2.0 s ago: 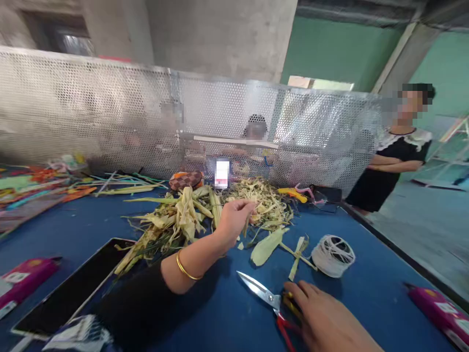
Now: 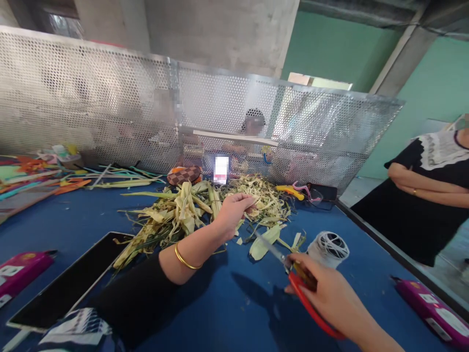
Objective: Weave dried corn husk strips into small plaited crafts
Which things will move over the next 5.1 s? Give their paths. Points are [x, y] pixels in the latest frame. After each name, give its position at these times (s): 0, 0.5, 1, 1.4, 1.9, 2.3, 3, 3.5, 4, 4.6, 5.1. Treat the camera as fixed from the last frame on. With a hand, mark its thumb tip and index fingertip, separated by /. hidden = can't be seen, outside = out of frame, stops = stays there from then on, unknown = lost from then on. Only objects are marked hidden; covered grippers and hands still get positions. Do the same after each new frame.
red and yellow handled scissors: [288, 264] [276, 303] [278, 300] stops
small corn husk strip: [253, 201] [264, 212] [270, 222] [267, 213] [273, 220] [275, 221] [263, 208] [266, 204] [272, 207] stops
left hand: [255, 199]/[254, 204] [272, 211]/[268, 208] [276, 220]/[270, 223] [272, 216]/[264, 221] [268, 213]/[268, 222] [277, 222]/[274, 229] [272, 213]/[266, 220] [276, 215]/[269, 219] [279, 215]/[277, 221] [276, 215]/[273, 222] [275, 215]/[271, 225]
right hand: [292, 280]/[284, 260] [282, 286]/[279, 285] [273, 215]/[273, 219] [284, 215]/[280, 205] [286, 220]/[278, 219] [281, 219]/[279, 216] [273, 221]/[274, 223] [276, 224]/[269, 224] [278, 221]/[278, 225] [271, 223]/[274, 224] [273, 223]/[271, 230]

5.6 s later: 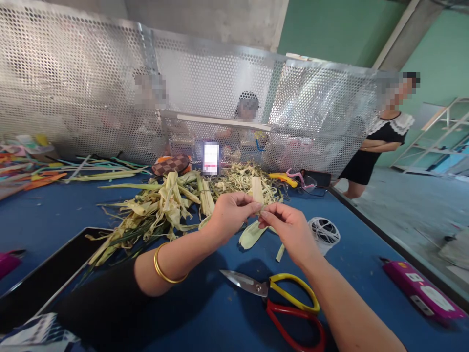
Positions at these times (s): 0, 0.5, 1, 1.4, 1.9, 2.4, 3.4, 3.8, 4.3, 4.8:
small corn husk strip: [258, 195] [256, 195] [259, 199] [259, 194] [265, 195] [271, 195] [259, 194] [258, 198] [262, 195] [266, 199]
left hand: [264, 205]/[260, 213] [263, 206]/[257, 210] [262, 209]/[260, 213] [268, 207]/[263, 210] [266, 207]/[266, 207] [270, 210]/[265, 211] [266, 207]/[262, 213] [265, 208]/[261, 212] [268, 208]/[265, 209] [274, 216]/[268, 209]
right hand: [261, 212]/[261, 219] [264, 213]/[261, 208] [266, 214]/[260, 215] [269, 209]/[266, 215] [266, 209]/[268, 207] [269, 210]/[269, 215] [267, 210]/[266, 214] [270, 213]/[263, 213] [270, 210]/[267, 215] [271, 209]/[270, 211]

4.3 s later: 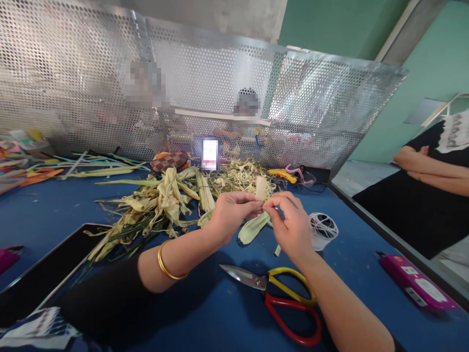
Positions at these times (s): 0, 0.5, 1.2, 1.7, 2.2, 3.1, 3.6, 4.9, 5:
left hand: [267, 204]/[264, 204] [273, 212]/[267, 205] [263, 202]/[261, 206] [264, 200]/[263, 204] [266, 202]/[264, 204] [266, 202]/[263, 205] [263, 199]/[261, 202] [266, 201]/[265, 206] [266, 203]/[264, 205]
right hand: [269, 205]/[266, 210] [270, 205]/[269, 206] [267, 205]/[265, 204] [269, 205]/[264, 207] [270, 205]/[265, 208] [268, 204]/[271, 201] [268, 206]/[263, 204] stops

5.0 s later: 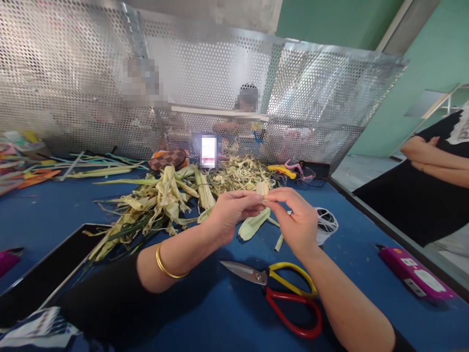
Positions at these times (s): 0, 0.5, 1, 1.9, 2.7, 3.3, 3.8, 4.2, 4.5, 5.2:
red and yellow handled scissors: [265, 279] [265, 279] [265, 279] [265, 279] [265, 279] [265, 279] [264, 282] [288, 236] [282, 230] [278, 232]
small corn husk strip: [262, 192] [266, 195] [264, 194] [268, 197] [265, 197] [251, 193] [249, 189] [246, 185] [249, 188] [257, 201]
left hand: [265, 199]/[263, 201] [266, 200]/[265, 200] [264, 194]/[261, 201] [270, 202]/[266, 200] [268, 198]/[265, 202] [256, 190]/[251, 197] [253, 187]/[250, 193] [250, 185]/[247, 193] [255, 188]/[251, 196] [262, 198]/[257, 202]
right hand: [269, 201]/[264, 201] [269, 198]/[273, 193] [269, 200]/[268, 200] [272, 198]/[273, 196] [267, 199]/[268, 200] [273, 220]/[272, 219] [303, 309]/[268, 265] [289, 271]/[289, 232] [276, 252]/[282, 224] [274, 251]/[273, 226]

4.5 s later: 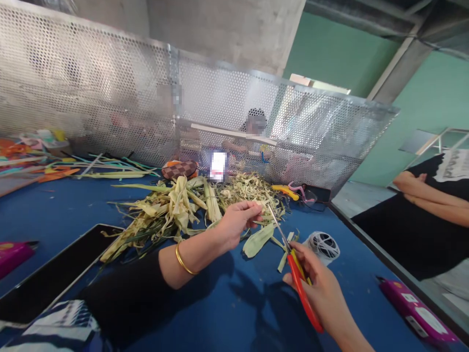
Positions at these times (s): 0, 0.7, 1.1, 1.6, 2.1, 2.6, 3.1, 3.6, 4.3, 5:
red and yellow handled scissors: [289, 250] [285, 252] [285, 252] [294, 248] [292, 252] [290, 252] [259, 300] [253, 302] stops
small corn husk strip: [260, 206] [267, 219] [267, 217] [265, 215] [269, 215] [267, 214] [260, 207] [279, 240] [332, 267] [338, 254]
cross-shaped corn husk craft: [284, 256] [284, 256] [284, 256] [284, 256] [284, 256] [284, 256] [284, 256] [284, 256] [300, 250] [264, 237]
wide pale green husk leaf: [258, 241] [258, 241] [258, 241] [258, 241] [258, 241] [258, 241] [258, 241] hidden hidden [247, 231]
left hand: [266, 207]/[261, 214] [272, 217]/[266, 220] [271, 217]/[265, 219] [268, 211]/[262, 213] [272, 217]/[270, 216] [269, 217]/[266, 217] [264, 208]/[260, 205] [283, 247]/[279, 238] [292, 252]/[291, 250] [246, 220]/[249, 225]
right hand: [282, 272]/[287, 244] [280, 270]/[279, 246] [279, 269]/[276, 247] [291, 270]/[289, 242] [293, 268]/[287, 243] [292, 264]/[284, 243] [275, 321]/[259, 297] [285, 256]/[279, 244] [337, 269]/[334, 271] [343, 255]/[340, 257]

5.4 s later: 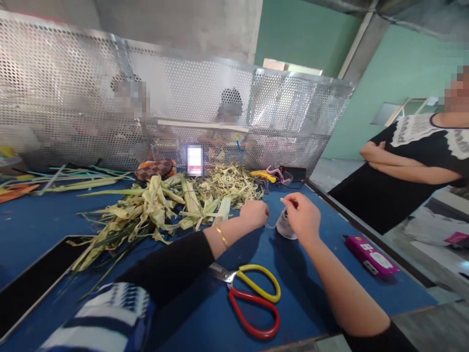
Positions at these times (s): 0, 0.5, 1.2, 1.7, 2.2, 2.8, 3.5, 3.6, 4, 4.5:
small corn husk strip: [282, 199] [280, 201] [280, 204] [279, 204] [284, 211] [270, 220] [245, 240] [239, 243] [229, 245] [231, 247]
spool of white thread: [286, 226] [286, 226] [285, 225] [283, 227] [292, 233] [307, 226] [297, 233] stops
left hand: [265, 219]/[268, 221] [265, 213]/[265, 219] [255, 222]/[254, 227] [238, 216]/[238, 220] [213, 215]/[213, 219] [199, 230]/[196, 237] [215, 239]/[220, 240] [230, 251]/[233, 243] [232, 248]/[232, 246] [221, 236]/[212, 243]
right hand: [283, 196]/[284, 202] [282, 201]/[282, 205] [284, 206]/[284, 209] [282, 202]/[279, 204] [286, 208]/[287, 213] [272, 220]/[273, 223] [247, 239]/[247, 241] [243, 243]/[242, 245] [234, 249]/[233, 250] [236, 249]/[233, 250]

